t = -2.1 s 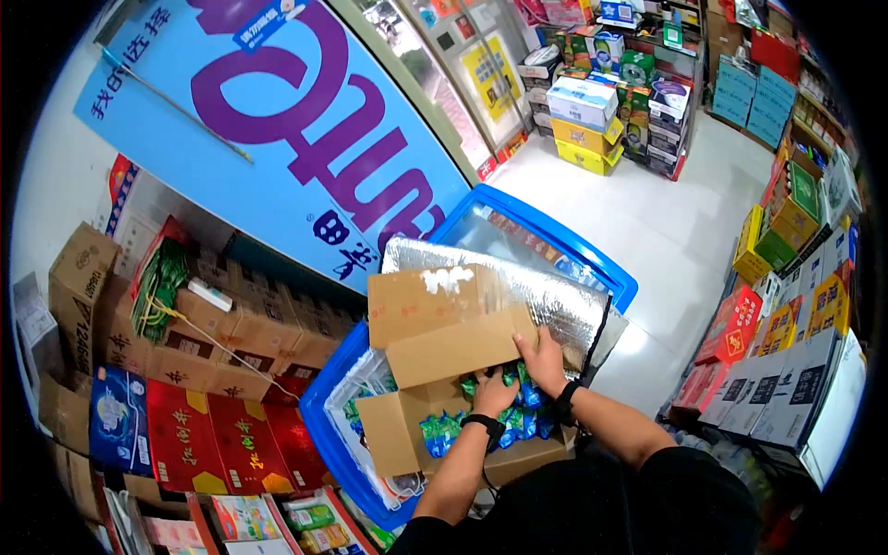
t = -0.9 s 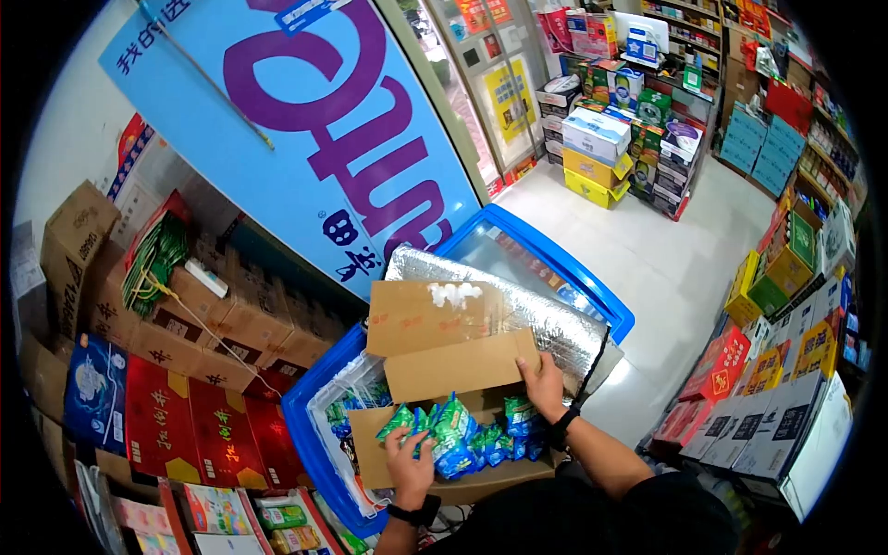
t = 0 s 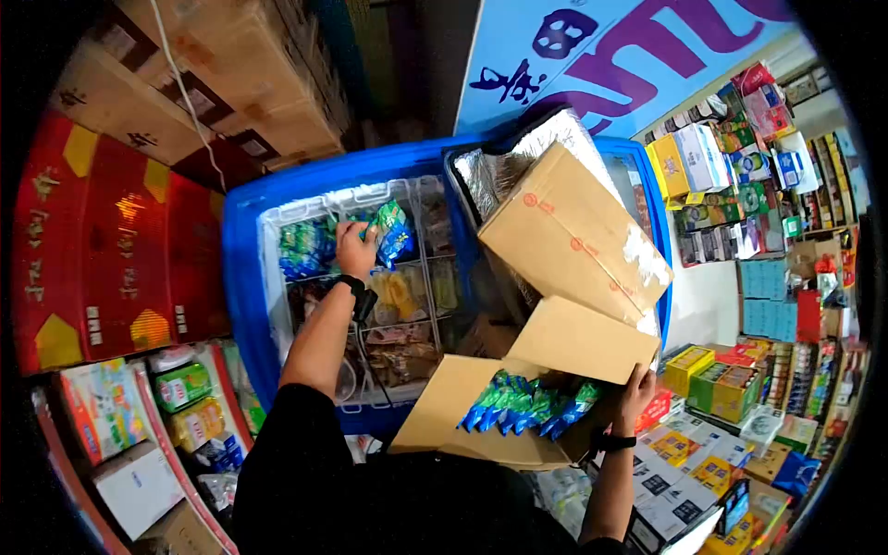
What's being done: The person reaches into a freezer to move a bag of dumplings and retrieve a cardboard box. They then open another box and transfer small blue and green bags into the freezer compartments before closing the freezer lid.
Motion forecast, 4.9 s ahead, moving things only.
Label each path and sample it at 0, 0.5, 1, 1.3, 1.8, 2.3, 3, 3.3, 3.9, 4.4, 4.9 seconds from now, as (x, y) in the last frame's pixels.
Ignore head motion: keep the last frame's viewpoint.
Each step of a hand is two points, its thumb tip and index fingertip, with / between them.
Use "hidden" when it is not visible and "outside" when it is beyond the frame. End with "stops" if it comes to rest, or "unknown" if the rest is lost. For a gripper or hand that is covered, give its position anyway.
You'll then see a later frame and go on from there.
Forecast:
open cardboard box: (534, 388) (553, 408) (530, 392) (539, 394) (561, 410) (583, 413) (574, 419) (558, 411) (553, 402) (544, 394) (528, 387)
bunch of blue and green bags: (497, 407) (497, 407) (497, 407) (497, 407) (506, 409) (486, 399) (502, 415) (500, 409) (520, 417) (522, 420) (347, 237)
left hand: (373, 229)/(365, 227) (402, 243)/(385, 227) (400, 250)/(389, 240) (333, 376)/(320, 349) (525, 411)/(509, 381) (516, 401)/(493, 376) (516, 409)/(507, 398) (525, 412)/(511, 379) (513, 422)/(515, 402) (494, 428)/(496, 416) (317, 233)/(324, 238)

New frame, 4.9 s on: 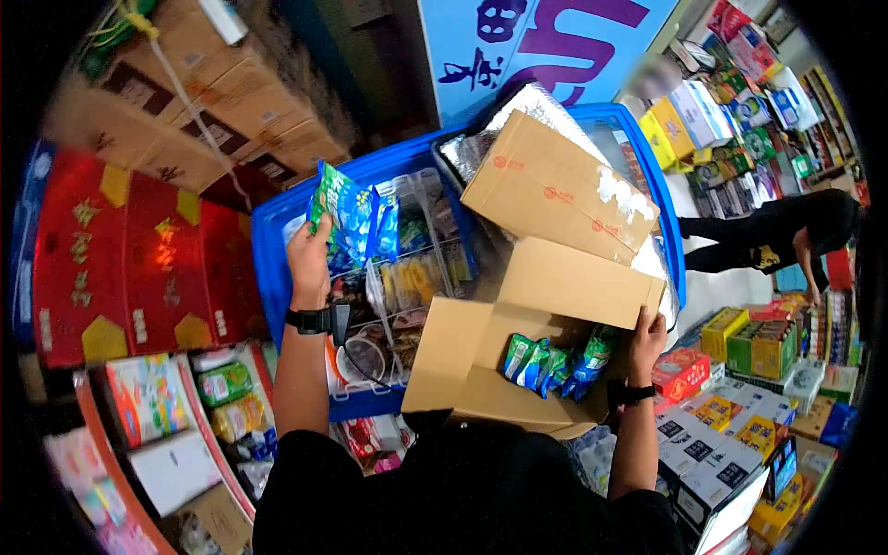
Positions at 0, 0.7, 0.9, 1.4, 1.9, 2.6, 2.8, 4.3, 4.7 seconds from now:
open cardboard box: (538, 344) (543, 343) (542, 343) (539, 345) (545, 351) (546, 346) (552, 349) (541, 345) (568, 347)
bunch of blue and green bags: (351, 219) (405, 224) (402, 224) (399, 221) (396, 228) (396, 228) (396, 228) (396, 228) hidden
bunch of blue and green bags: (534, 365) (534, 365) (534, 365) (534, 365) (534, 365) (534, 365) (531, 363) (296, 320) (378, 234)
left hand: (325, 217)/(332, 222) (399, 209)/(393, 202) (407, 222)/(403, 216) (409, 238)/(404, 215) (383, 252)/(383, 245) (556, 393)/(544, 358) (571, 402)/(558, 364) (271, 347)/(270, 343) (361, 250)/(359, 239)

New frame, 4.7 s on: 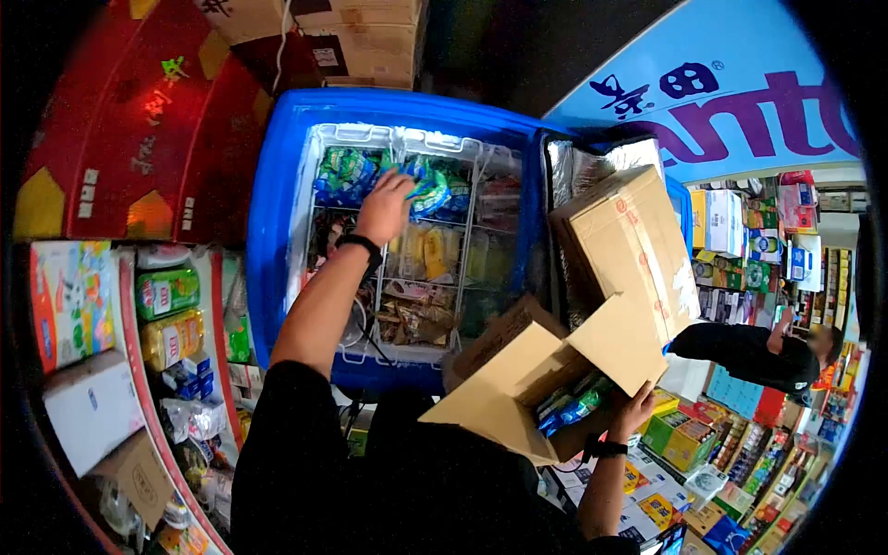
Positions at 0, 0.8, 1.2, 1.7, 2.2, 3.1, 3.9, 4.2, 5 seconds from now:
open cardboard box: (562, 386) (565, 406) (545, 380) (565, 388) (549, 378) (553, 392) (553, 397) (550, 381) (597, 409)
small bunch of blue and green bags: (572, 408) (572, 408) (572, 408) (572, 408) (592, 422) (426, 175) (441, 184) (432, 183) (432, 183)
left hand: (406, 200)/(410, 187) (430, 220)/(437, 207) (461, 219)/(457, 203) (606, 451)/(609, 405) (595, 448)/(593, 416) (433, 180)/(398, 183) (455, 185)/(458, 173) (470, 198)/(464, 191) (567, 414)/(582, 386)

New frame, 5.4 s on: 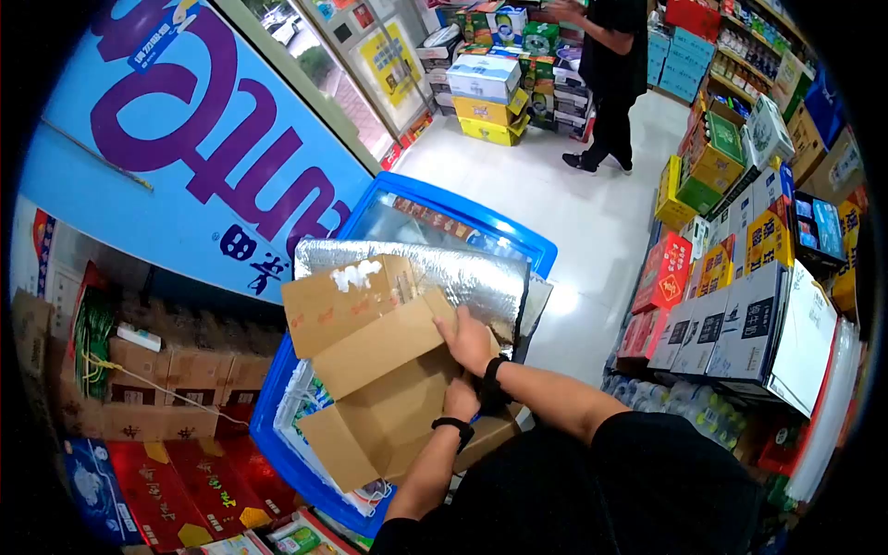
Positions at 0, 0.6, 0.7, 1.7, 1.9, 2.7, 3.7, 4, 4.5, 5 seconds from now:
open cardboard box: (405, 393) (394, 399) (401, 400) (470, 386) (487, 387) (467, 395) (478, 393) (481, 394) (504, 383) (439, 399)
small bunch of blue and green bags: (470, 402) (425, 408) (401, 422) (296, 415) (305, 415) (303, 419) (303, 409) (303, 412) (309, 417) (309, 417)
left hand: (483, 385)/(473, 368) (423, 418)/(417, 404) (395, 432)/(387, 416) (300, 418)/(292, 416) (311, 421)/(302, 418) (309, 435)/(310, 437) (301, 412)/(300, 414) (309, 406)/(298, 403) (308, 409)/(292, 408) (358, 451)/(363, 441)
right hand: (438, 321)/(458, 319) (439, 322)/(456, 318) (436, 320)/(452, 315) (457, 308)/(468, 309) (464, 304)/(475, 304) (452, 309)/(465, 311) (458, 306)/(471, 305) (461, 306)/(472, 306) (486, 295)/(497, 293) (451, 308)/(465, 315)

